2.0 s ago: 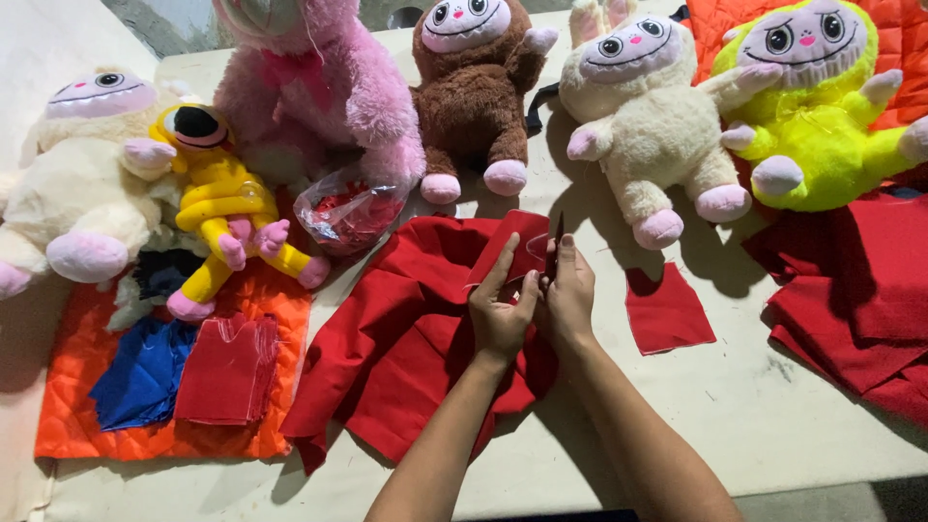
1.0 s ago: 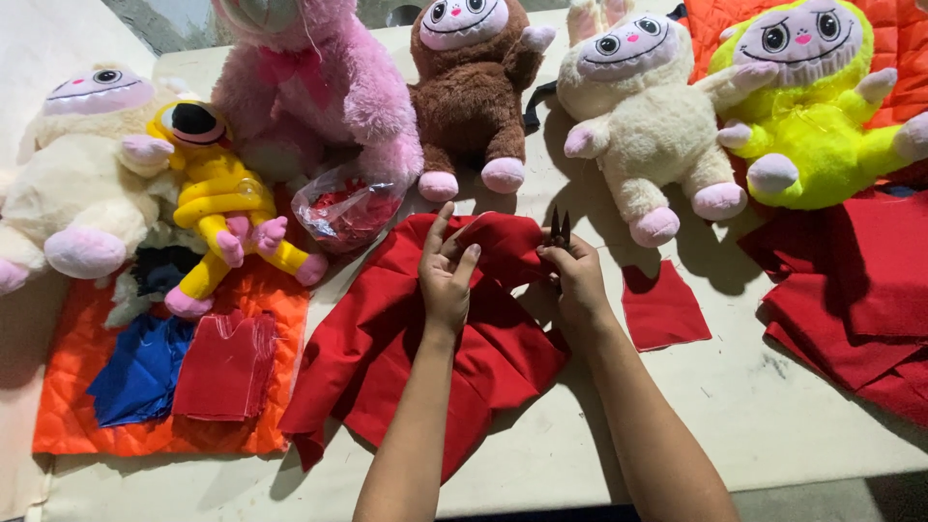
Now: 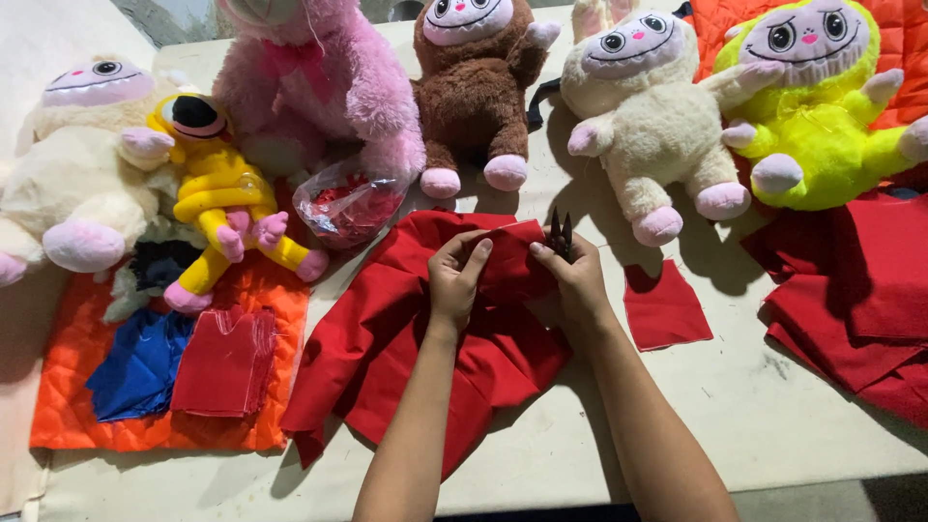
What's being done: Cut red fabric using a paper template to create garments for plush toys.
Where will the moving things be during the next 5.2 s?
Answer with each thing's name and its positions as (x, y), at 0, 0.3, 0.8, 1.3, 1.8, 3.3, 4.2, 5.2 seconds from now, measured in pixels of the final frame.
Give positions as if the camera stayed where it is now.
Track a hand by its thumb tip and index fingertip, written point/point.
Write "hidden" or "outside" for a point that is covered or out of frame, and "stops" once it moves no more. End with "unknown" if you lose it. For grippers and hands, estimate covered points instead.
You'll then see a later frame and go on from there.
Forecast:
small red fabric garment piece: (513, 261) (513, 279) (513, 253) (509, 251) (452, 236) (501, 266) (511, 229) (471, 222)
black thread snips: (560, 239) (562, 237) (580, 234) (576, 251) (534, 252) (559, 241) (550, 245) (506, 276)
left hand: (488, 240)/(489, 230) (503, 245)/(510, 247) (483, 241)/(496, 220) (539, 289)/(529, 251) (466, 245)/(442, 223) (480, 250)/(480, 246) (507, 248)/(483, 196) (466, 236)/(436, 198)
right hand: (526, 245)/(526, 237) (521, 246)/(527, 236) (546, 229)/(556, 228) (546, 236)/(552, 251) (542, 224)/(533, 269) (530, 249)/(528, 234) (516, 242)/(523, 246) (505, 258)/(494, 265)

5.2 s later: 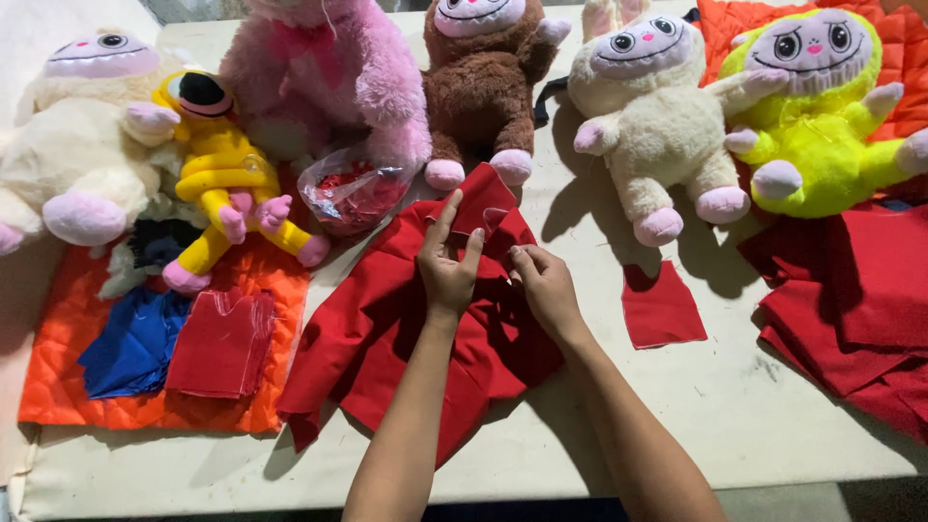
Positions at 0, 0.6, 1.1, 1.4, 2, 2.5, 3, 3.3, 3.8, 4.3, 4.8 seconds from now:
small red fabric garment piece: (486, 215) (488, 211) (500, 215) (498, 212) (498, 214) (505, 217) (510, 219) (507, 221) (495, 221) (496, 220) (504, 222)
left hand: (480, 228)/(452, 189) (479, 228)/(455, 190) (505, 238)/(478, 196) (501, 237)/(471, 193) (504, 239)/(470, 192) (513, 244)/(487, 200) (516, 246)/(491, 203) (503, 239)/(482, 203) (504, 242)/(476, 200) (504, 242)/(471, 198) (510, 247)/(486, 202)
right hand: (515, 253)/(504, 260) (513, 251)/(500, 265) (520, 245)/(513, 271) (522, 245)/(514, 272) (523, 245)/(519, 273) (525, 244)/(519, 269) (523, 240)/(518, 269) (523, 242)/(519, 270) (527, 247)/(522, 272) (522, 246)/(528, 276) (522, 245)/(521, 270)

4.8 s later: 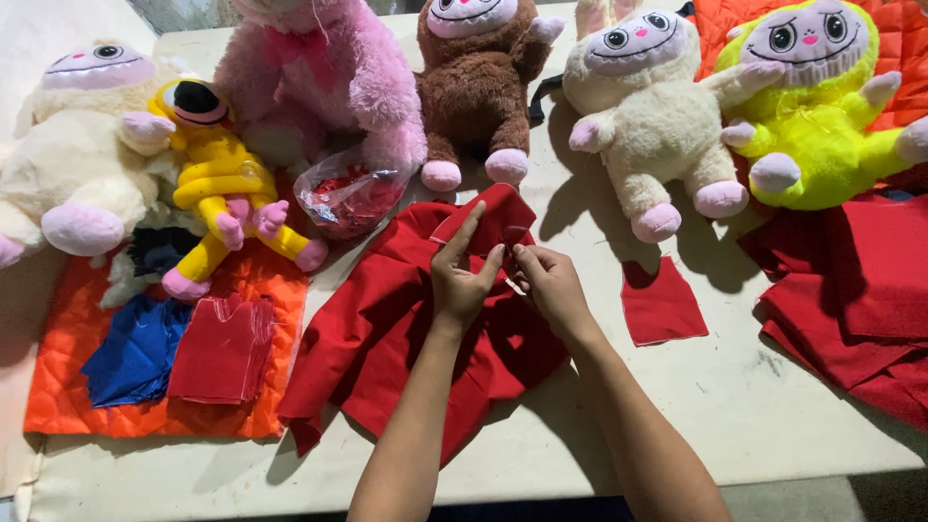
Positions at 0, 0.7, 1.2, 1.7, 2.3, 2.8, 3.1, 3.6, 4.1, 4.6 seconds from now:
small red fabric garment piece: (496, 222) (494, 219) (494, 218) (490, 218) (493, 221) (489, 218) (506, 244) (524, 238) (482, 229) (492, 228)
black thread snips: (516, 268) (516, 267) (518, 265) (517, 263) (520, 256) (518, 254) (556, 232) (573, 238) (512, 260) (512, 266)
left hand: (503, 247)/(477, 203) (504, 244)/(470, 202) (504, 245)/(467, 200) (504, 244)/(463, 198) (515, 249)/(473, 204) (500, 243)/(458, 199) (494, 264)/(490, 213) (514, 245)/(513, 224) (473, 228)/(455, 205) (498, 237)/(480, 209)
right hand: (515, 244)/(515, 269) (517, 242)/(518, 274) (518, 236)/(513, 267) (520, 241)/(512, 265) (523, 242)/(517, 273) (523, 242)/(513, 260) (561, 220)/(536, 235) (523, 234)/(541, 240) (516, 235)/(501, 270) (513, 241)/(509, 274)

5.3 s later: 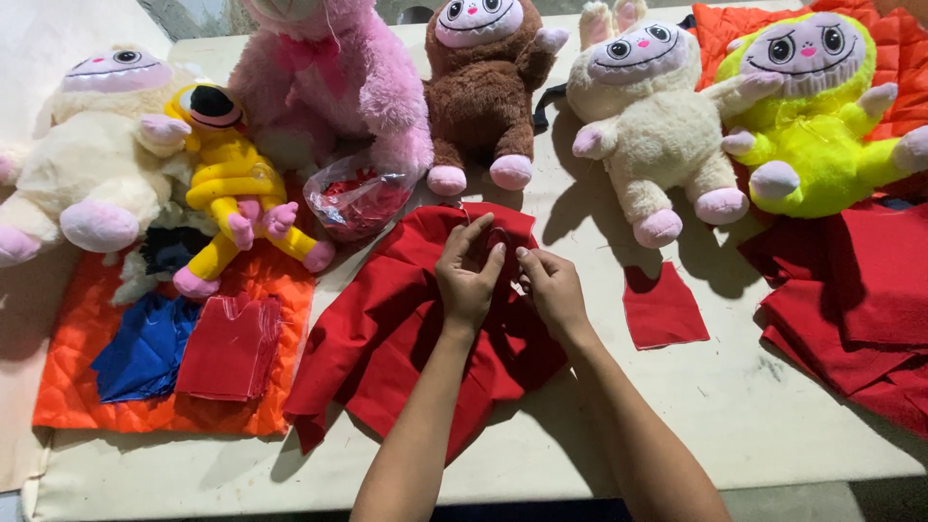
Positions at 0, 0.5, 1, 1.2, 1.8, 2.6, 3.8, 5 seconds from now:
small red fabric garment piece: (502, 232) (504, 231) (507, 230) (510, 231) (513, 233) (516, 237) (510, 252) (507, 238)
black thread snips: (518, 270) (519, 270) (520, 270) (521, 270) (521, 269) (520, 270) (520, 274) (534, 254)
left hand: (505, 245)/(491, 214) (508, 247)/(494, 215) (508, 247)/(494, 214) (509, 248)/(495, 214) (513, 250)/(499, 214) (510, 259)/(501, 218) (500, 280)/(504, 241) (506, 265)/(499, 225)
right hand: (521, 249)/(516, 273) (523, 248)/(519, 275) (523, 247)/(524, 275) (523, 244)/(525, 274) (524, 245)/(524, 276) (520, 247)/(525, 279) (513, 265)/(530, 292) (511, 257)/(519, 263)

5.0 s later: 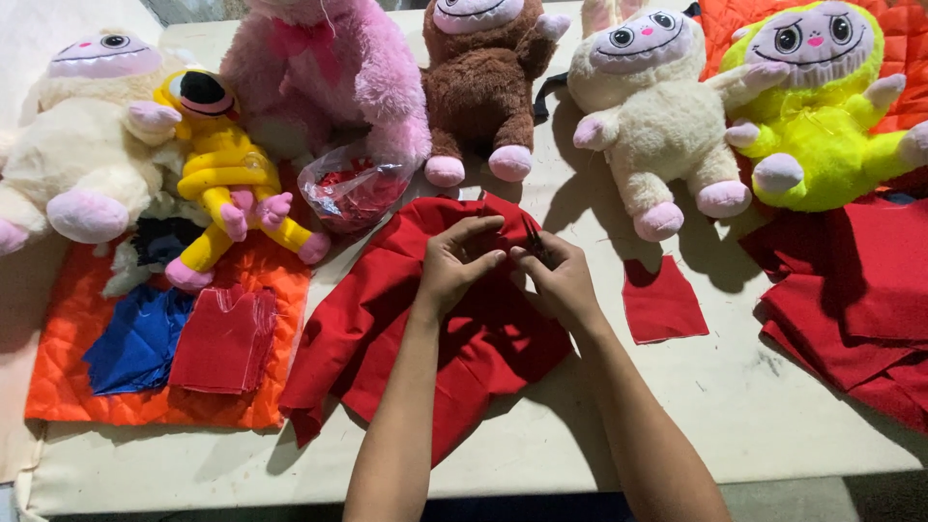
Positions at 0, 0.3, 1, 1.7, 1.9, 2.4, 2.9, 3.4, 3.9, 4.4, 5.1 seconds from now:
small red fabric garment piece: (508, 229) (527, 242) (527, 228) (539, 223) (494, 229) (510, 269) (514, 261) (522, 262) (524, 264) (651, 301) (647, 300)
black thread snips: (535, 245) (571, 241) (586, 260) (618, 314) (585, 291) (563, 275) (556, 255) (557, 254) (570, 243) (679, 262) (667, 264)
left hand: (507, 257)/(500, 215) (512, 271)/(512, 232) (372, 172)/(378, 163) (510, 231)/(520, 248) (482, 232)/(471, 221) (507, 260)/(508, 251) (509, 240)/(512, 245) (507, 240)/(513, 253) (511, 235)/(513, 243) (503, 234)/(514, 241) (504, 234)/(515, 241)
right hand: (512, 248)/(519, 254) (553, 215)/(529, 235) (556, 220)/(567, 222) (540, 227)/(560, 235) (521, 254)/(533, 259) (525, 249)/(525, 236) (528, 236)/(534, 232) (542, 225)/(540, 228) (543, 226)/(546, 226) (660, 264)/(666, 257) (664, 272)/(671, 260)

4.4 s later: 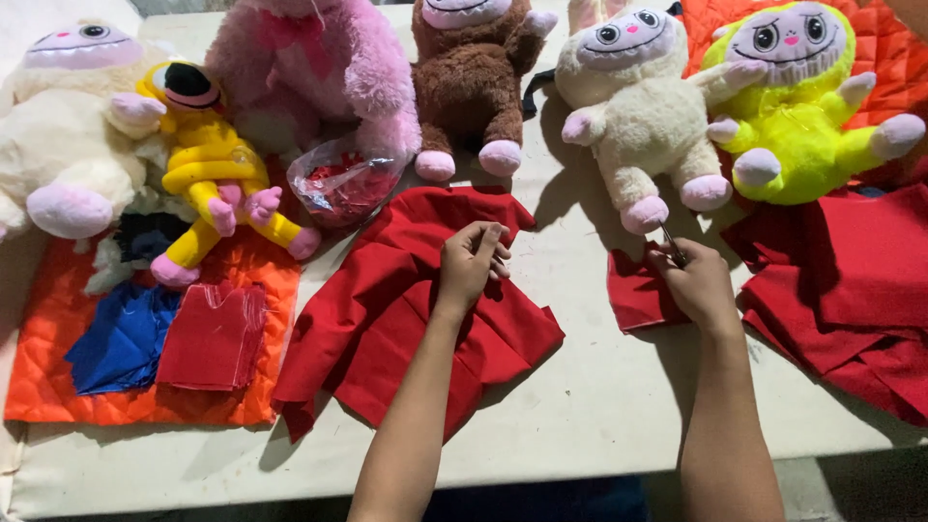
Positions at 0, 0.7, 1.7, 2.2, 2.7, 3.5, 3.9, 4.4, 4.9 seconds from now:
small red fabric garment piece: (642, 290) (633, 285) (630, 292) (663, 286) stops
black thread snips: (673, 248) (662, 250) (636, 268) (595, 228) (598, 214) stops
large red fabric sheet: (410, 307) (410, 307) (410, 307) (410, 305) (407, 307) (457, 344) (508, 328) (410, 307) (420, 300)
left hand: (496, 226)/(507, 233) (497, 227)/(508, 233) (497, 230)/(507, 232) (481, 237)/(471, 211) (495, 265)/(484, 268) (536, 304)/(494, 299) (503, 320)/(485, 311) (334, 250)/(324, 225) (474, 334)/(414, 286)
right hand: (648, 256)/(654, 249) (652, 263)/(659, 251) (621, 291)/(630, 269) (587, 249)/(597, 225) (516, 241)/(524, 236) (571, 252)/(566, 246) (680, 212)/(676, 175) (534, 289)/(534, 285) (583, 231)/(583, 223)

